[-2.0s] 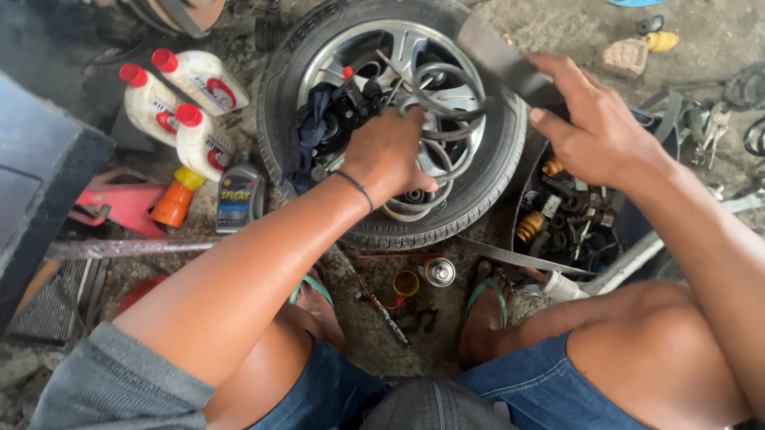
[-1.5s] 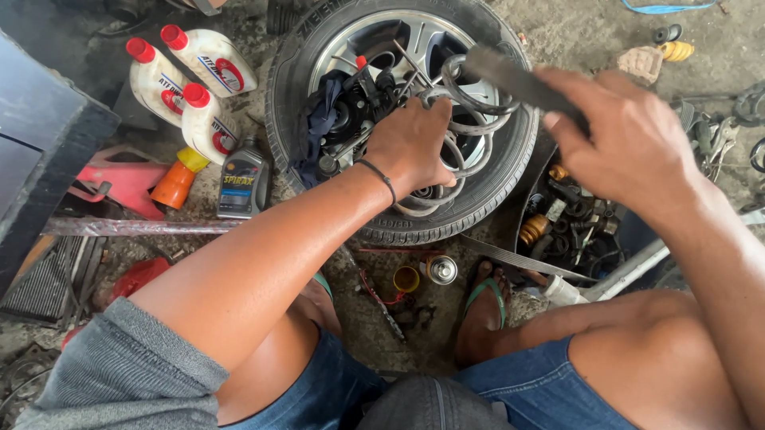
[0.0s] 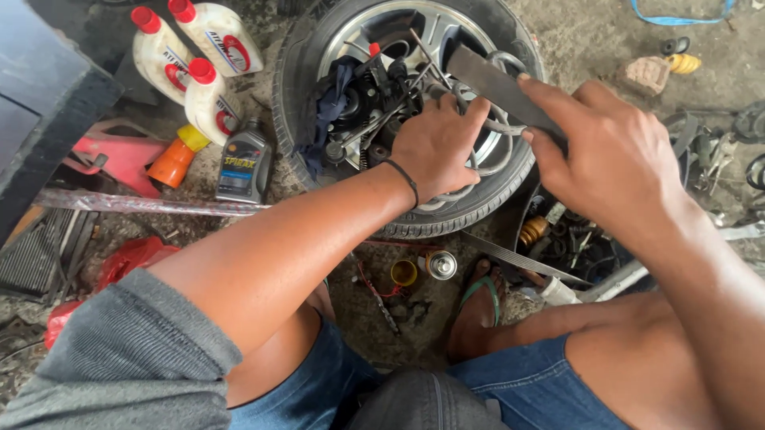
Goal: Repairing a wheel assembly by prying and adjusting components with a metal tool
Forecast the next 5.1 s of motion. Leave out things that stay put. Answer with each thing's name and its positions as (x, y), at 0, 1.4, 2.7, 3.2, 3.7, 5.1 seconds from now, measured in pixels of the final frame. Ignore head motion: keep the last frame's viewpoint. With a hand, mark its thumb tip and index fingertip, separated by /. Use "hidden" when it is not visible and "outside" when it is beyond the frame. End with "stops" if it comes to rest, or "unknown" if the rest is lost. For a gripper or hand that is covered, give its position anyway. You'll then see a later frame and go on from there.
grey metal coil spring: (476, 131) (490, 129) (491, 125) (481, 129) stops
wire brush with dark handle: (516, 102) (545, 74) (559, 62) (522, 106) (556, 65) (537, 80)
right hand: (534, 136)/(528, 77) (560, 115)/(567, 53) (576, 111)/(582, 44) (540, 145)/(534, 84) (571, 110)/(583, 49) (557, 127)/(565, 70)

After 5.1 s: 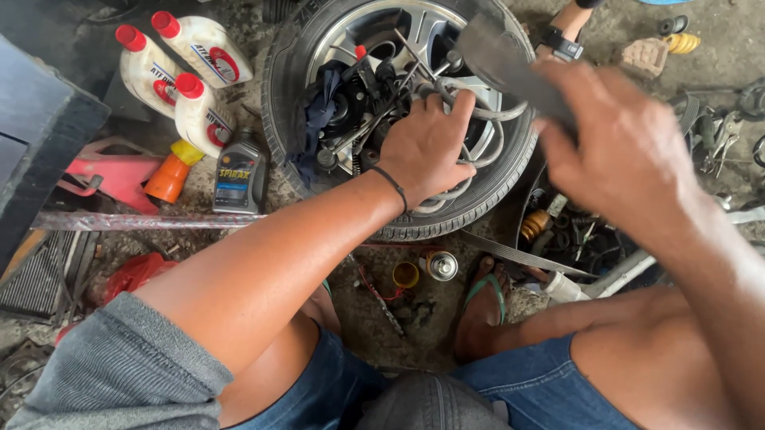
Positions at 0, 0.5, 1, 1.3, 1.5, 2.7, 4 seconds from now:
wire brush with dark handle: (521, 76) (522, 72) (515, 74) (534, 59) (508, 97) (542, 67) (530, 67)
right hand: (544, 124)/(549, 64) (538, 119)/(546, 57) (538, 119)/(544, 58) (554, 111)/(560, 48) (527, 141)/(520, 75) (556, 114)/(563, 45) (548, 107)/(547, 39)

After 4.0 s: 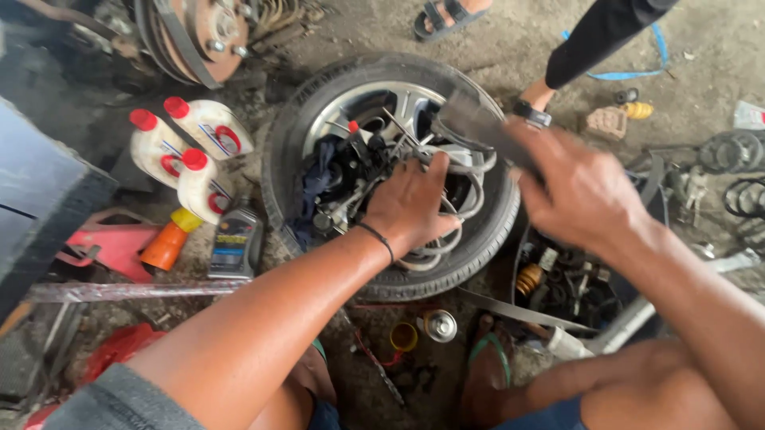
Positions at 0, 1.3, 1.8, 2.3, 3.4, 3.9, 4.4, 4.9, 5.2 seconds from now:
grey metal coil spring: (446, 190) (463, 201) (473, 196) (456, 197) (456, 201) (449, 200) (459, 211) (472, 210) (456, 212)
wire brush with dark handle: (498, 140) (508, 141) (538, 155) (508, 162) (506, 163) (501, 164) (512, 169) (533, 160) (543, 152)
left hand: (457, 225)/(443, 164) (460, 242)/(459, 187) (466, 238)/(468, 183) (462, 238)/(453, 187) (478, 193)/(465, 181) (463, 176)/(463, 187) (488, 204)/(409, 176) (492, 181)/(450, 198) (493, 186)/(419, 180)
right hand: (519, 173)/(511, 117) (537, 174)/(518, 125) (558, 192)/(548, 137) (519, 191)/(511, 149) (520, 191)/(511, 159) (513, 194)/(505, 163) (530, 199)/(519, 171) (554, 193)/(534, 159) (576, 193)/(550, 142)

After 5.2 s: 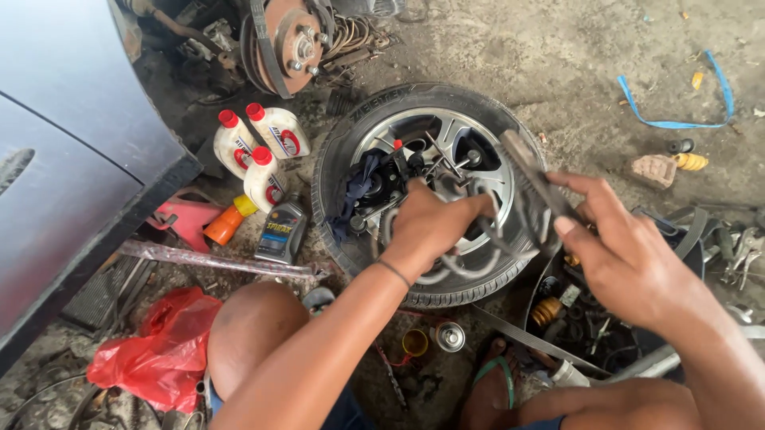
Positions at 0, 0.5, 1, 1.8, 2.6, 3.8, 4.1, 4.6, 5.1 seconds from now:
grey metal coil spring: (463, 227) (356, 191) (353, 187) (369, 192) (344, 188) (363, 191) (362, 190) (416, 212) (398, 208)
wire brush with dark handle: (541, 185) (481, 165) (473, 189) (487, 202) (458, 190) (478, 195) (494, 175) (491, 198) (508, 189)
left hand: (495, 209)/(437, 197) (415, 191)/(361, 149) (415, 190)/(362, 157) (433, 182)/(385, 161) (408, 180)/(356, 160) (420, 187)/(371, 167) (419, 191)/(370, 170) (437, 201)/(398, 196) (440, 211)/(393, 192)
right hand: (564, 223)/(550, 177) (496, 205)/(488, 153) (480, 224)/(476, 178) (492, 240)/(489, 187) (467, 222)/(463, 183) (488, 231)/(480, 187) (501, 212)/(500, 166) (506, 235)/(492, 188) (515, 221)/(511, 180)

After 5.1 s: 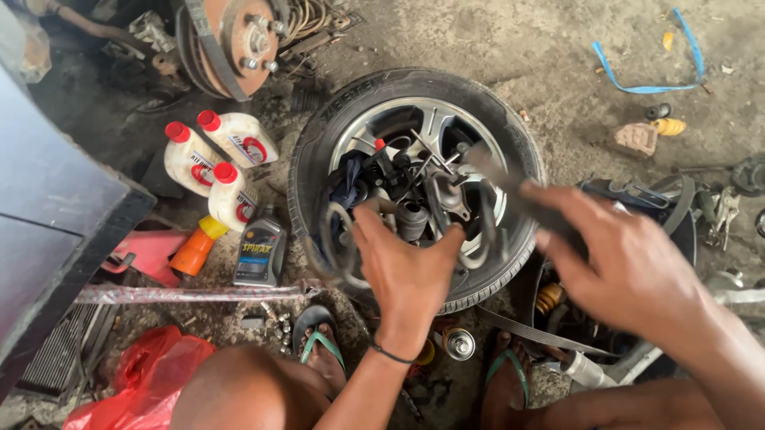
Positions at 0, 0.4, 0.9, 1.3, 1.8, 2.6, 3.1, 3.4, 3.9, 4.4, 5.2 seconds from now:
grey metal coil spring: (403, 233) (364, 216) (358, 210) (358, 212) (355, 216) (356, 224) (358, 224) (359, 224) (361, 227) (362, 228) (365, 222)
wire brush with dark handle: (530, 203) (534, 197) (542, 203) (537, 204) (545, 223) (504, 213) (506, 208) (548, 220) (539, 254) (551, 188) (544, 219)
left hand: (453, 232)/(394, 214) (439, 229)/(377, 202) (441, 236)/(390, 203) (439, 236)/(387, 199) (428, 228)/(373, 201) (422, 223)/(363, 201) (424, 222)/(368, 204) (424, 221)/(366, 203) (429, 224)/(370, 206) (429, 230)/(371, 208) (438, 230)/(378, 207)
right hand: (542, 241)/(531, 191) (554, 237)/(533, 178) (562, 242)/(543, 184) (557, 248)/(539, 189) (567, 265)/(544, 208) (531, 253)/(509, 200) (521, 236)/(505, 192) (562, 249)/(542, 198) (558, 276)/(524, 234) (567, 220)/(561, 164) (564, 250)/(539, 203)

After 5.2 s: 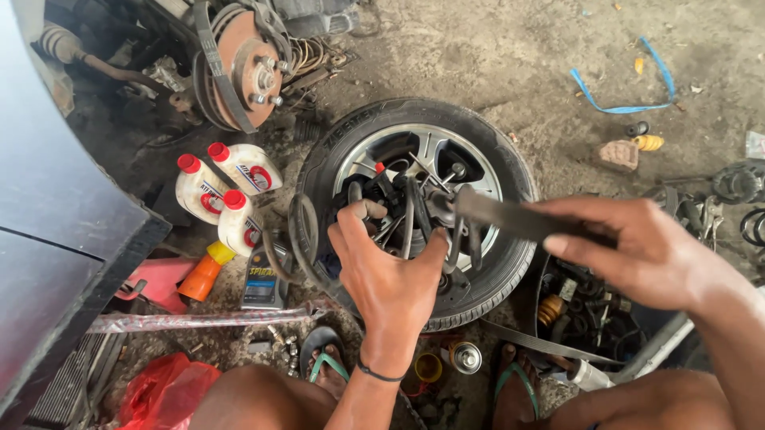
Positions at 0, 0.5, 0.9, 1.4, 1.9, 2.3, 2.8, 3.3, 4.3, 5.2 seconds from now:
grey metal coil spring: (371, 233) (375, 221) (387, 221) (424, 227) (424, 238) (365, 225) (403, 225) (403, 224) (407, 224) (363, 204)
wire brush with dark handle: (533, 225) (541, 195) (553, 163) (537, 194) (502, 180) (515, 179) (511, 175) (502, 201) (503, 213) (512, 242)
left hand: (438, 238)/(382, 219) (446, 243)/(396, 221) (451, 244)/(401, 222) (481, 254)/(410, 207) (456, 234)/(396, 246) (409, 234)/(356, 241) (412, 238)/(374, 231) (406, 239)/(368, 235) (414, 237)/(376, 237) (447, 240)/(363, 222)
right hand: (553, 251)/(528, 211) (554, 214)/(551, 184) (571, 189)/(562, 175) (504, 211)/(502, 185) (485, 247)/(485, 192) (535, 224)/(526, 191) (524, 216)/(524, 159) (505, 231)/(498, 183) (512, 244)/(500, 191) (526, 270)/(500, 222)

